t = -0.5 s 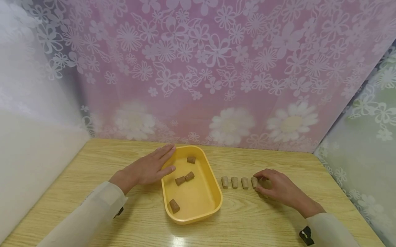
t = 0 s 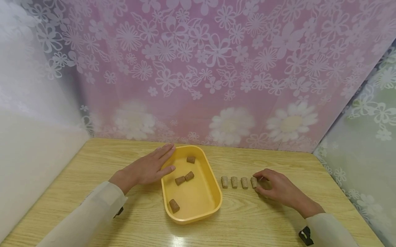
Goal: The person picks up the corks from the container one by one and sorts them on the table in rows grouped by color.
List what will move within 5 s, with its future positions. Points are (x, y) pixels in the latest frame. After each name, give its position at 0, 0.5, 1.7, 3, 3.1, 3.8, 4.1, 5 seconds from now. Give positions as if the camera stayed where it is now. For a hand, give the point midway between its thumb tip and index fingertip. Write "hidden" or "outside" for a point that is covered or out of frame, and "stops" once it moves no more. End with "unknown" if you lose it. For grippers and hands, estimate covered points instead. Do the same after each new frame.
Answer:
right hand: (257, 183) (257, 182) (256, 178) (184, 193) (181, 197) (173, 203) (172, 207) (175, 202)

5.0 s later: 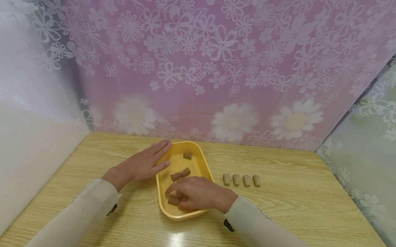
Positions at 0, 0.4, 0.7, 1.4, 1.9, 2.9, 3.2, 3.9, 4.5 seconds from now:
dark brown cork: (174, 200) (172, 203) (172, 203) (191, 187) (211, 181) (231, 192) (230, 194) stops
right hand: (177, 200) (177, 203) (177, 204) (196, 188) (215, 183) (235, 193) (234, 196) (233, 198) (232, 199)

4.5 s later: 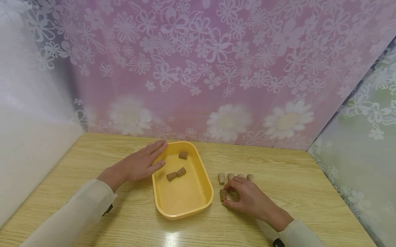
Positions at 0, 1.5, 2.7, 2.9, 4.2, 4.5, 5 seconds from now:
right hand: (227, 197) (217, 180) (189, 176) (187, 176) (185, 182) stops

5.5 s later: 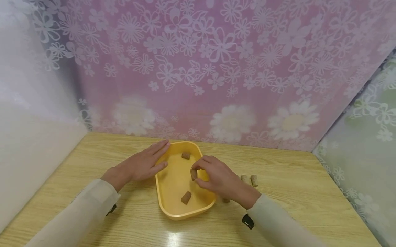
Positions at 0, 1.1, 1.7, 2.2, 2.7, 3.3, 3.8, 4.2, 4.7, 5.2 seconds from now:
dark brown cork: (194, 174) (233, 181) (237, 193) (238, 197) (238, 197) (239, 196) (241, 197) (235, 197) stops
right hand: (199, 177) (236, 182) (240, 194) (241, 197) (242, 197) (240, 196) (241, 197) (236, 197) stops

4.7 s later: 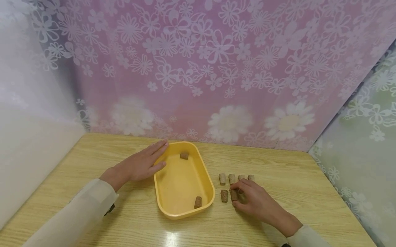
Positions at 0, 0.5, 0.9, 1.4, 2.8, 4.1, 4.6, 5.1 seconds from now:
dark brown cork: (198, 202) (198, 202) (198, 202) (198, 202) (198, 202) (189, 196) (189, 195) (191, 186)
right hand: (235, 196) (235, 196) (235, 195) (233, 183) (200, 197) (191, 194) (194, 197) (197, 189)

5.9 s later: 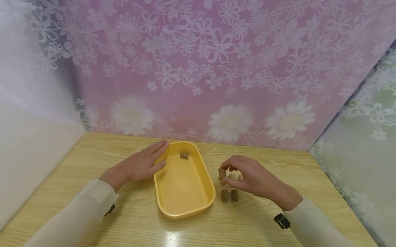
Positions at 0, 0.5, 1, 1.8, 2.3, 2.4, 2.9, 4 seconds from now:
dark brown cork: (222, 174) (238, 179) (246, 186) (246, 196) stops
right hand: (226, 175) (241, 180) (248, 187) (248, 195) (248, 195) (248, 195) (248, 195) (245, 189)

